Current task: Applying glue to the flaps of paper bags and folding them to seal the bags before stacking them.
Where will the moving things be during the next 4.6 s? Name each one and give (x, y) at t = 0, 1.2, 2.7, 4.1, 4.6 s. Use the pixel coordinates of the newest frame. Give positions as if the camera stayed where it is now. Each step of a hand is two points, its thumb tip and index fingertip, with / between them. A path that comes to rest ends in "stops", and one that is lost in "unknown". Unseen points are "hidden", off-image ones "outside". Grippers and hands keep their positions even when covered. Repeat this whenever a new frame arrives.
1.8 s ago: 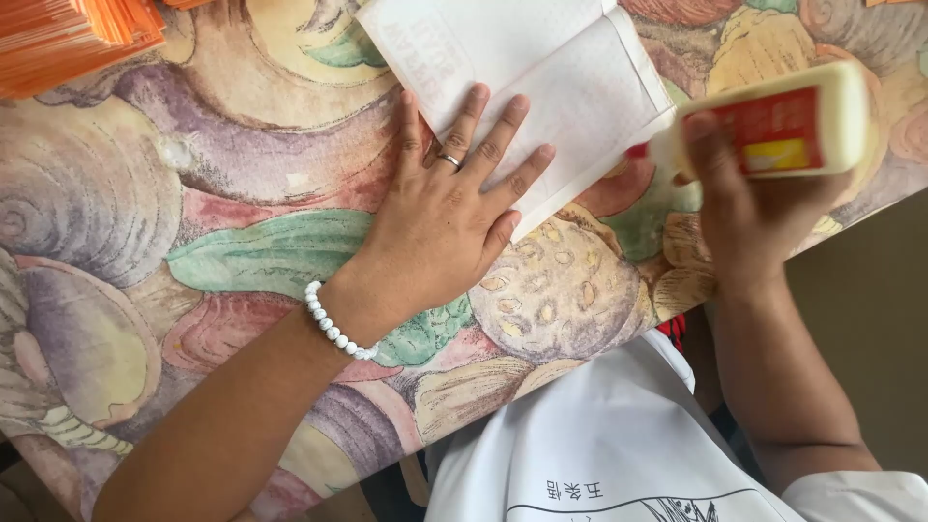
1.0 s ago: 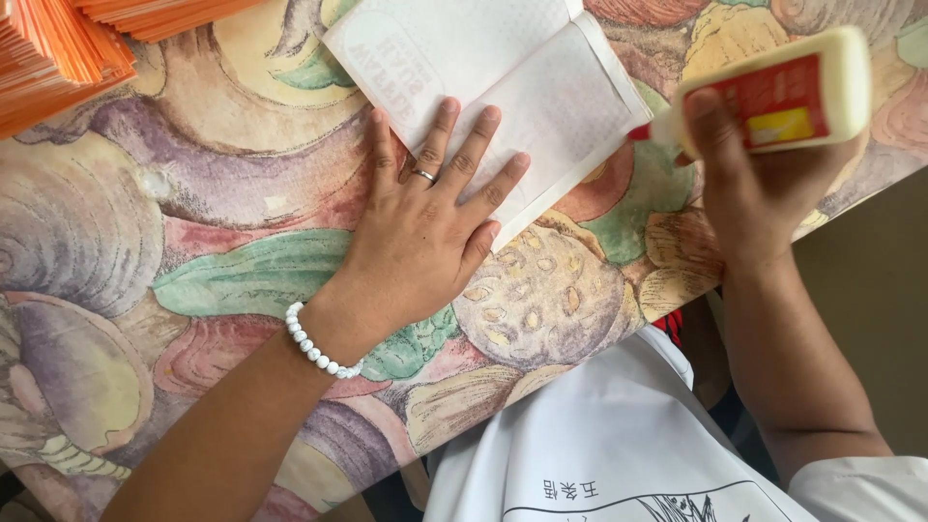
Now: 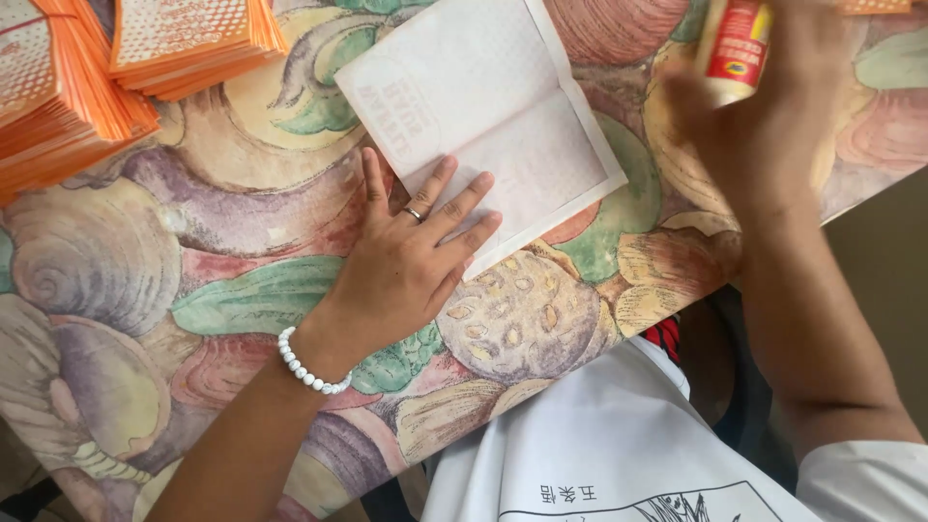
white glue bottle with red nozzle: (737, 43) (765, 46) stops
single Waffle Haus paper bag: (483, 128) (479, 169) (550, 167) (542, 157) (579, 164)
left hand: (470, 253)/(500, 221) (355, 84)/(383, 106) (471, 191)/(477, 157) (458, 179)/(415, 83) (443, 161)/(445, 147)
right hand: (681, 62)/(748, 4) (569, 189)/(555, 122) (584, 138)/outside (619, 164)/(642, 25) (677, 113)/outside

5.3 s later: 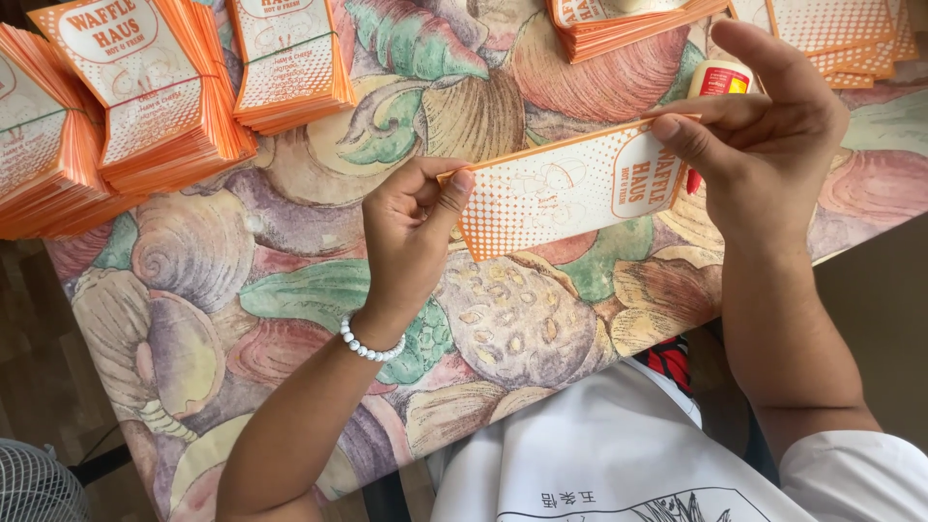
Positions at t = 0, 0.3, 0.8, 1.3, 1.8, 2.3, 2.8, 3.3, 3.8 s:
single Waffle Haus paper bag: (573, 188) (571, 192) (543, 216) (543, 215) (563, 194) (561, 208) (556, 214) (593, 269) (790, 184)
left hand: (468, 175)/(470, 178) (457, 181)/(469, 177) (525, 288)/(511, 223) (521, 284)/(508, 227) (523, 268)/(506, 210) (515, 267)/(501, 216) (508, 268)/(499, 215) (560, 342)/(554, 272) (619, 361)/(628, 308)
right hand: (656, 121)/(721, 35) (624, 112)/(647, 66) (551, 185)/(545, 186) (568, 175)/(556, 171) (504, 218)/(503, 211) (612, 127)/(596, 136) (597, 164)/(567, 150) (665, 290)/(728, 203) (824, 215)/outside

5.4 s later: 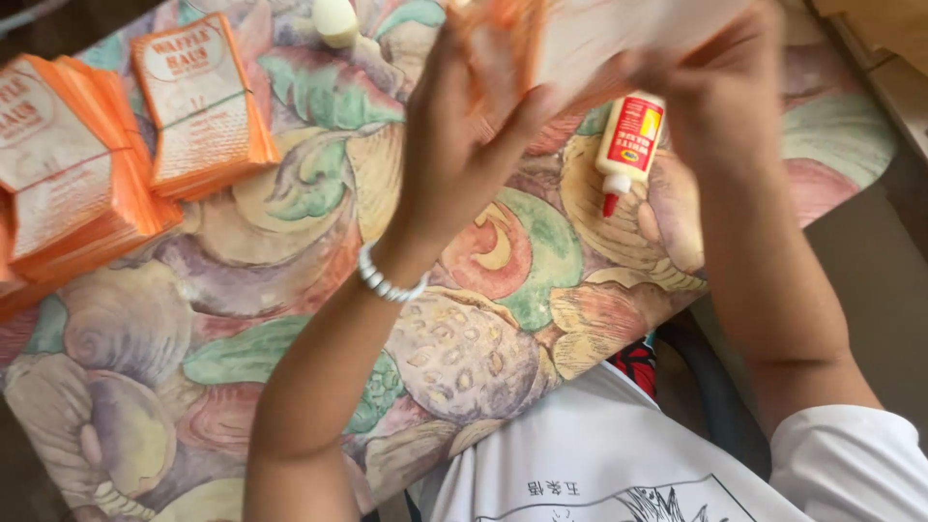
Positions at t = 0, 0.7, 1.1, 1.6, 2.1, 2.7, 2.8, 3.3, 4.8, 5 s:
small pile of orange paper bags: (609, 43) (431, 104) (436, 122) (407, 117) (388, 143) (424, 146) (429, 147) (613, 51) outside (542, 0)
thick stack of orange paper bags: (538, 59) (538, 59) (538, 59) (538, 59) (538, 59) (538, 59) (538, 59) (538, 59) (538, 59) (550, 43)
left hand: (546, 86)/(500, 43) (426, 162)/(384, 115) (433, 166)/(395, 133) (418, 152)/(406, 141) (345, 176)/(310, 94) (393, 173)/(365, 159) (394, 174)/(379, 173) (423, 96)/(385, 49) (499, 25)/(453, 12) (504, 29)/(477, 23)
right hand: (575, 82)/(582, 36) (445, 167)/(441, 106) (458, 179)/(435, 127) (451, 168)/(440, 122) (489, 150)/(504, 155) (480, 160)/(470, 82) (485, 155)/(474, 93) (701, 52)/(700, 48) unknown

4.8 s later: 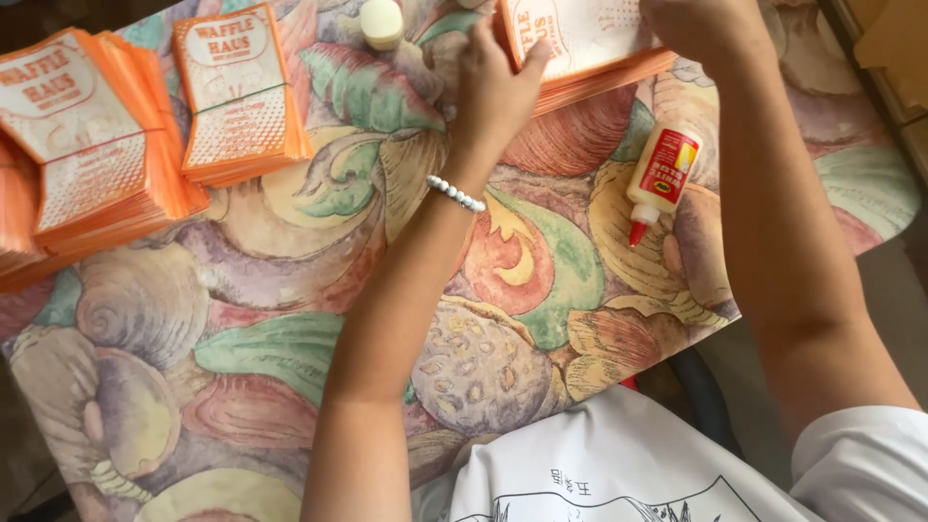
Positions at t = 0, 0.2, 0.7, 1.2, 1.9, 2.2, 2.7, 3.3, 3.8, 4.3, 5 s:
thick stack of orange paper bags: (594, 75) (595, 74) (597, 51) (408, 176) (403, 207) (402, 204) (407, 198) (413, 214) (426, 222) (394, 217) (387, 224)
left hand: (542, 51)/(497, 33) (547, 55)/(520, 46) (534, 77)/(504, 51) (353, 194)/(295, 156) (377, 253)/(316, 191) (384, 274)/(297, 187) (394, 262)/(320, 200) (395, 258)/(337, 220) (368, 237)/(352, 251) (325, 244)/(318, 251) (403, 280)/(272, 157)

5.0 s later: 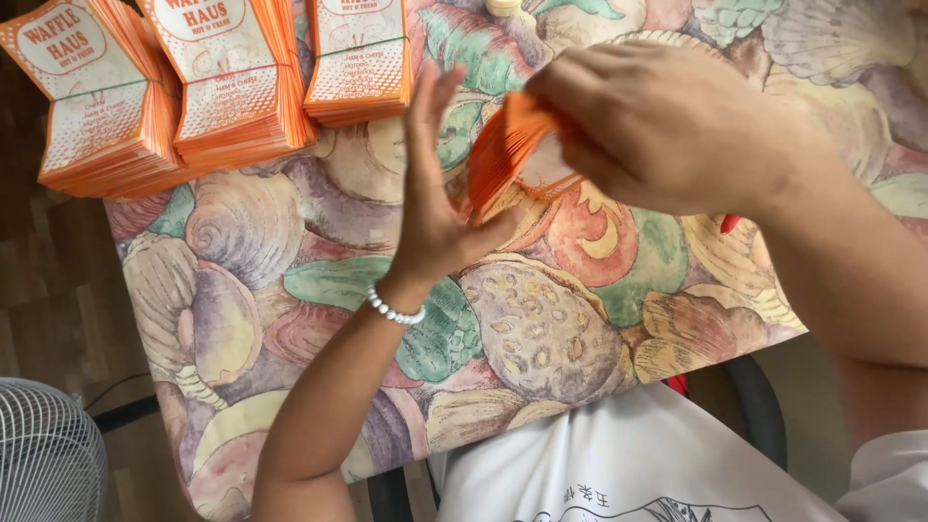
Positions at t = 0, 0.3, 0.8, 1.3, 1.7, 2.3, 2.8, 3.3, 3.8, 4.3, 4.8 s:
thick stack of orange paper bags: (519, 149) (542, 125) (560, 124) (560, 120) (575, 133) (558, 140) (565, 150) (563, 172) (556, 182) (570, 180) (574, 157)
left hand: (523, 207)/(426, 70) (520, 166)/(495, 141) (529, 179)/(511, 134) (537, 174)/(504, 145) (539, 172)/(504, 165) (544, 180)/(492, 110) (557, 148)/(529, 78) (544, 149)/(538, 127) (552, 173)/(530, 98) (527, 161)/(524, 131) (517, 138)/(520, 111)
right hand: (563, 134)/(549, 113) (567, 161)/outside (608, 193)/(586, 101) (795, 40)/outside (699, 142)/(601, 25) (581, 157)/(573, 118) (579, 137)/(586, 100) (571, 143)/(582, 100) (583, 132)/(565, 119) (624, 147)/(647, 33) (576, 196)/(599, 58)

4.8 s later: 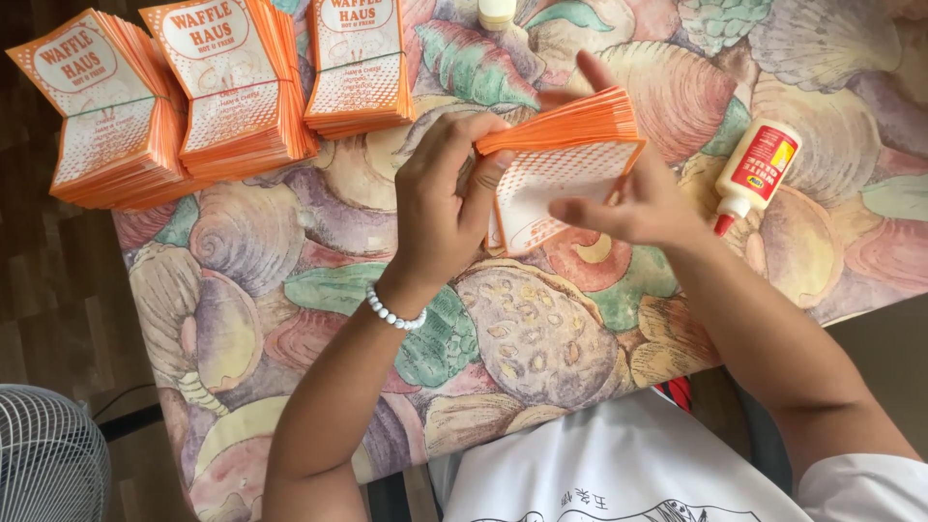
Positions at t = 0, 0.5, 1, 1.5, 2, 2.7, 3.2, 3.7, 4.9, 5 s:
thick stack of orange paper bags: (558, 167) (560, 153) (557, 151) (547, 138) (524, 157) (506, 96) (556, 75) (536, 141) (546, 177) (544, 179)
left hand: (501, 149)/(504, 124) (546, 187)/(507, 134) (542, 176)/(514, 141) (540, 172)/(520, 134) (514, 163)/(501, 147) (465, 140)/(399, 71) (526, 113)/(512, 120) (531, 178)/(518, 150) (526, 248)/(506, 138) (524, 251)/(506, 135)
right hand: (563, 205)/(580, 73) (578, 208)/(571, 127) (592, 216)/(580, 126) (583, 173)/(584, 105) (548, 135)/(533, 129) (547, 83)/(531, 61) (580, 119)/(589, 123) (567, 131)/(552, 132) (581, 240)/(496, 104) (579, 238)/(492, 118)

